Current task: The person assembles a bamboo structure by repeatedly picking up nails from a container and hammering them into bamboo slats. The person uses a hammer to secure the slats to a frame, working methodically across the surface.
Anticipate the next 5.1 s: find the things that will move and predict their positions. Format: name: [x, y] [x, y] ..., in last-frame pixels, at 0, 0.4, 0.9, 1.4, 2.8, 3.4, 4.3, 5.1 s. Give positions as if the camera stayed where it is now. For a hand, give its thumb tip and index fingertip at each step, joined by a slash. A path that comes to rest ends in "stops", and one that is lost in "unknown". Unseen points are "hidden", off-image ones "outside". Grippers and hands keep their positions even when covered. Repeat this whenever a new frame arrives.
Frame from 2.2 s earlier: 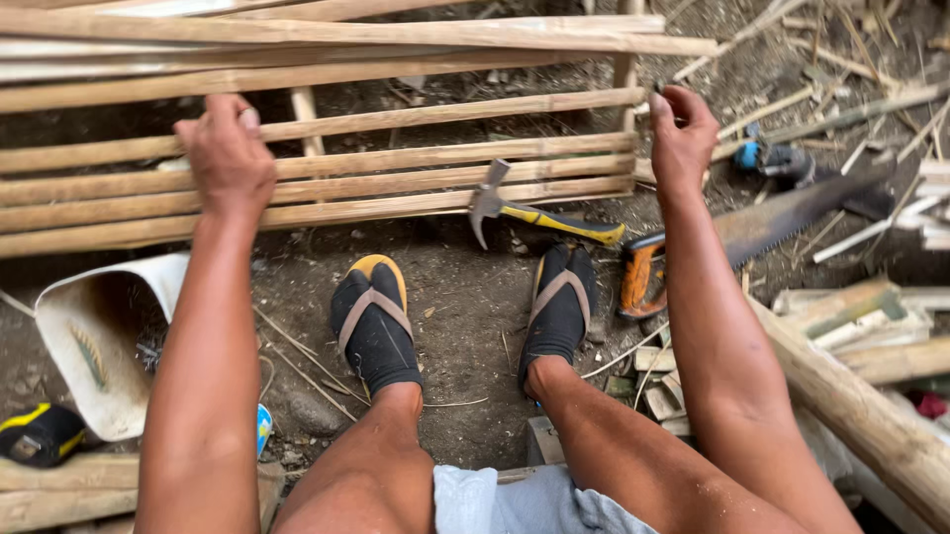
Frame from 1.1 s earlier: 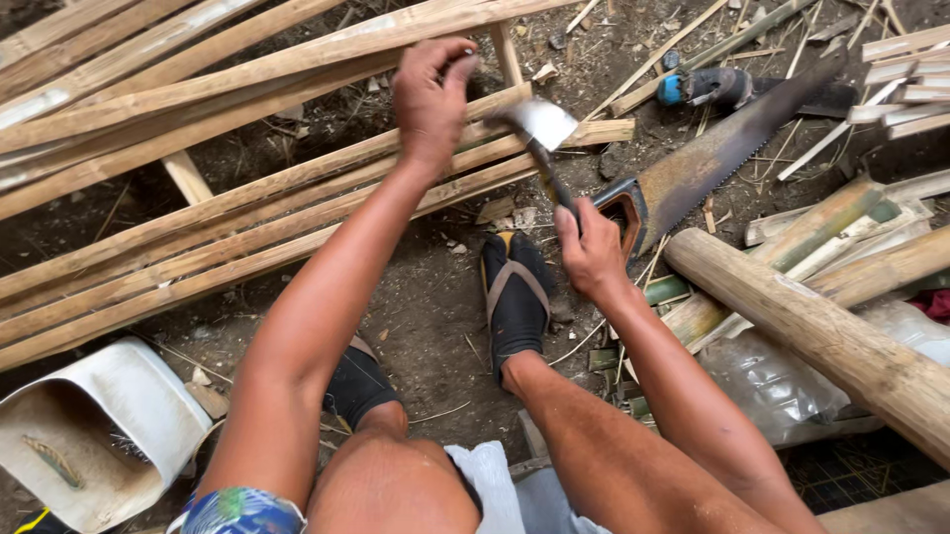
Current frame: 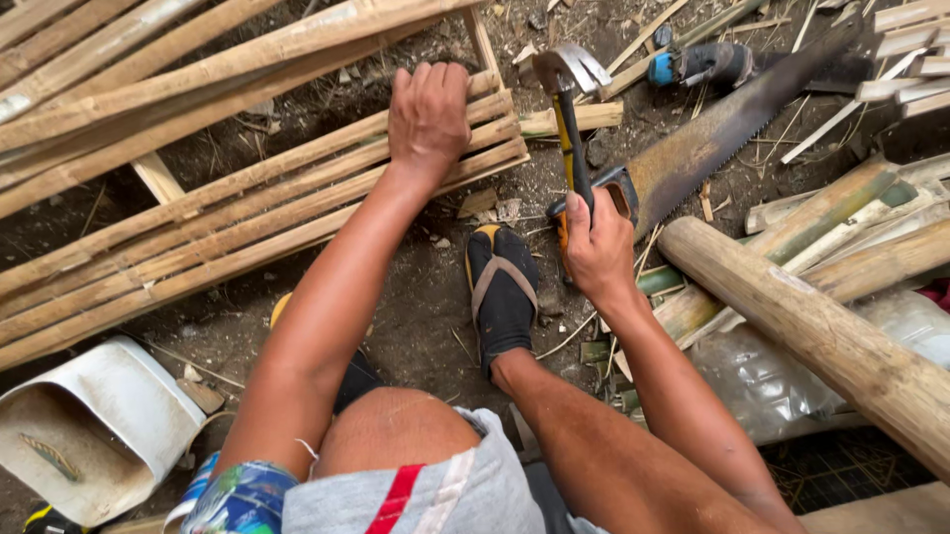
claw hammer with yellow and black handle: [572, 141] [568, 135] [545, 122] [578, 110] [52, 479] [169, 319] [114, 352] [136, 332]
long bamboo slat: [260, 174] [258, 175] [248, 172] [250, 182] [40, 357] [40, 357] [53, 317] [66, 299]
left hand: [452, 85]/[459, 103] [461, 76]/[465, 90] [448, 82]/[462, 93] [451, 86]/[464, 94] [124, 430]/[131, 433] [82, 357]/[71, 362] [125, 266]/[129, 273] [122, 270]/[110, 266]
right hand: [574, 194]/[577, 207] [569, 190]/[572, 206] [555, 174]/[564, 188] [583, 165]/[590, 173] [126, 474]/[159, 444] [230, 333]/[263, 320] [190, 374]/[227, 353] [200, 339]/[240, 326]

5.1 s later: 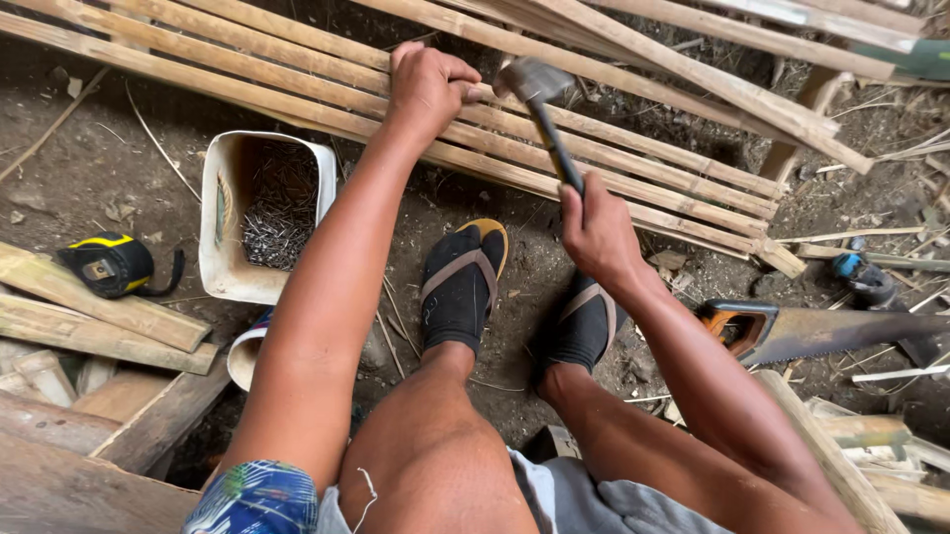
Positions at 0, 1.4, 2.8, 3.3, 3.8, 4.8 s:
claw hammer with yellow and black handle: [552, 141] [605, 121] [517, 176] [561, 181] [922, 177] outside
long bamboo slat: [386, 62] [387, 60] [464, 93] stops
long bamboo slat: [668, 59] [668, 59] [668, 59] [668, 59] [668, 59] outside
left hand: [484, 87]/[478, 77] [484, 96]/[473, 84] [317, 198]/[295, 202] [499, 145]/[464, 151] [711, 78]/[711, 82] outside
right hand: [561, 184]/[575, 199] [601, 190]/[597, 198] [388, 215]/[382, 195] [582, 215]/[591, 191] [854, 189]/[859, 188] [914, 144]/[912, 150]

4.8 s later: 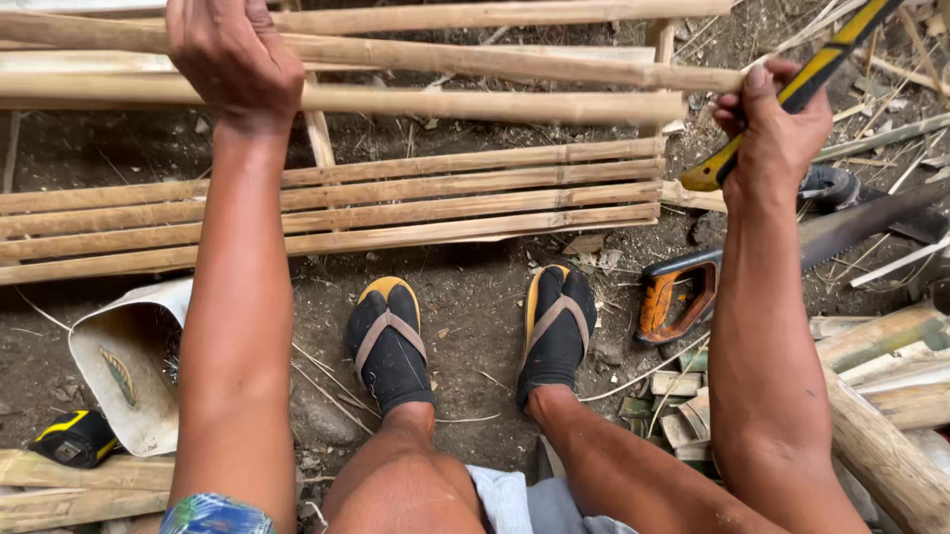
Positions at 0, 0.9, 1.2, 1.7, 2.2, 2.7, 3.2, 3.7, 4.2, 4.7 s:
claw hammer with yellow and black handle: [824, 62] [733, 96] [725, 98] [724, 99] [759, 158] [709, 185] [727, 196] [798, 219] [698, 185] [719, 144]
long bamboo slat: [371, 53] [362, 145] [360, 158] [384, 150] [391, 142] [383, 143] [380, 144] [377, 141] [365, 142] [365, 134]
left hand: outside [219, 104]/[234, 117] [258, 126]/[266, 132] [643, 125]/[647, 123] [645, 121]/[646, 121] [640, 120]/[643, 120] [606, 131]/[619, 127] [608, 127]/[619, 130] [615, 122]/[619, 130] [611, 132]/[616, 133]
right hand: [758, 66]/[763, 69] [678, 128]/[683, 119] [671, 131]/[678, 130] [669, 130]/[681, 128] [718, 213]/[703, 217] [691, 233]/[689, 244] [699, 248]/[688, 255] [725, 268]/[712, 265] [683, 229]/[676, 236] [676, 206]/[695, 207]

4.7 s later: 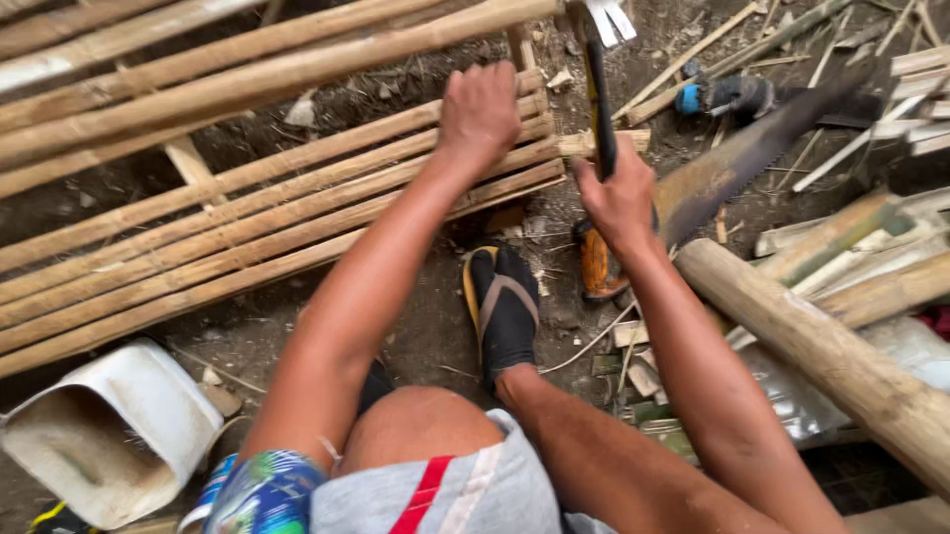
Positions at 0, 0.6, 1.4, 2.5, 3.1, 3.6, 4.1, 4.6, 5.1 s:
claw hammer with yellow and black handle: [598, 96] [576, 76] [491, 122] [112, 458] [221, 318] [260, 277] [237, 286] [279, 276] [260, 299]
long bamboo slat: [275, 166] [289, 192] [237, 181] [237, 181] [237, 181] [237, 181] [237, 181] [149, 245] [133, 259]
left hand: [501, 107]/[507, 106] [502, 104]/[476, 143] [397, 131]/[400, 115] [118, 461]/[129, 465] [138, 466]/[127, 467] [130, 295]/[142, 288] [187, 247]/[181, 253] [186, 247]/[158, 238] [159, 255]/[167, 259]
right hand: [580, 168]/[601, 164] [572, 133]/[587, 135] [502, 181]/[513, 192] [161, 479]/[197, 452] [264, 361]/[297, 344] [307, 319]/[332, 307] [285, 337]/[315, 322] [317, 319]/[347, 307] [298, 383]/[319, 355]

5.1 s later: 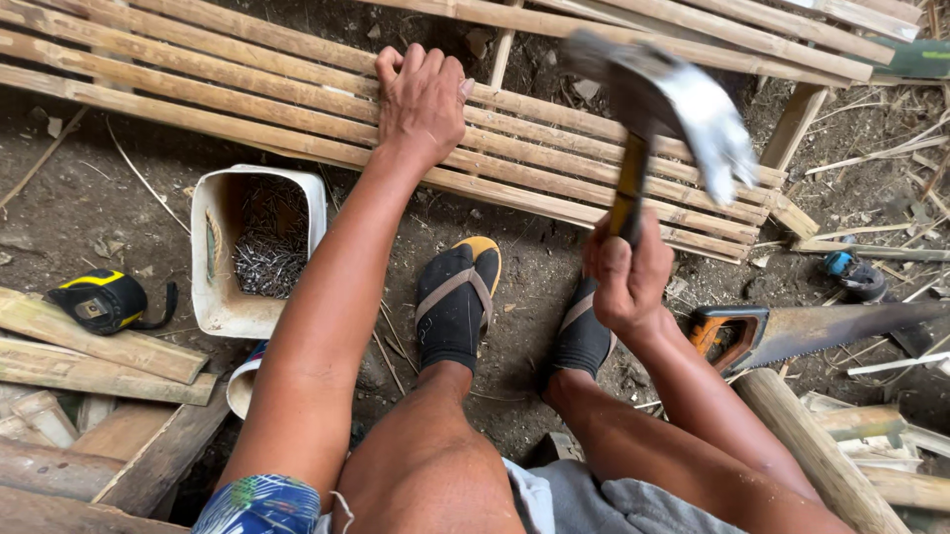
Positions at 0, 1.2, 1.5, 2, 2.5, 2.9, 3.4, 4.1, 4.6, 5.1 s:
claw hammer with yellow and black handle: [634, 163] [546, 110] [384, 179] [338, 198] [578, 164] [833, 173] [914, 80] [915, 124] [915, 157] [818, 164]
long bamboo slat: [364, 62] [354, 58] [578, 87] stops
long bamboo slat: hidden hidden hidden hidden hidden hidden outside outside outside [502, 83]
left hand: [461, 77]/[455, 85] [451, 78]/[448, 64] [281, 191]/[284, 176] [259, 202]/[268, 202] [481, 146]/[490, 135] [681, 61]/[682, 57] outside outside outside [560, 8]/[549, 39]
right hand: [610, 242]/[598, 237] [552, 183]/[560, 196] [431, 234]/[453, 233] [387, 251]/[411, 245] [599, 224]/[613, 224] [792, 194]/[787, 216] [896, 77]/[907, 75] [921, 62]/[894, 88] [861, 148]/[867, 150] [779, 179]/[781, 178]

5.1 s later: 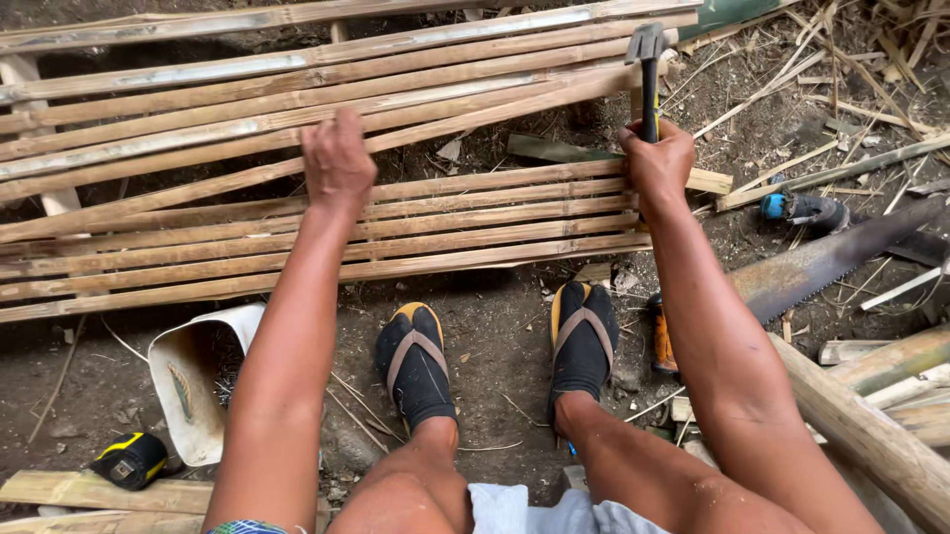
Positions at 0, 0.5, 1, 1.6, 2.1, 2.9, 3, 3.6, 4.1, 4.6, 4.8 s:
claw hammer with yellow and black handle: [650, 104] [690, 102] [673, 111] [665, 84] [685, 169] [730, 168] [754, 209] [685, 165] [366, 259] [253, 385] [259, 377]
long bamboo slat: [327, 202] [358, 181] [357, 177] [378, 151] [379, 153] [378, 152] [378, 155] [373, 158] [254, 217] stops
left hand: [351, 117]/[360, 141] [379, 149]/[387, 157] [364, 152]/[371, 146] [622, 107]/[628, 100] [627, 118]/[625, 119] [610, 114]/[628, 108] [607, 115]/[630, 101] [602, 111]/[623, 78] [260, 286]/[244, 267] [232, 378]/[248, 380] [214, 400]/[216, 399]
right hand: [625, 135]/[628, 132] [654, 130]/[656, 129] [639, 138]/[643, 146] [641, 125]/[649, 129] [680, 216]/[666, 226] [703, 221]/[693, 227] [697, 223]/[685, 230] [676, 207]/[667, 221] [408, 301]/[420, 287] [292, 410]/[320, 389] [298, 404]/[327, 385]

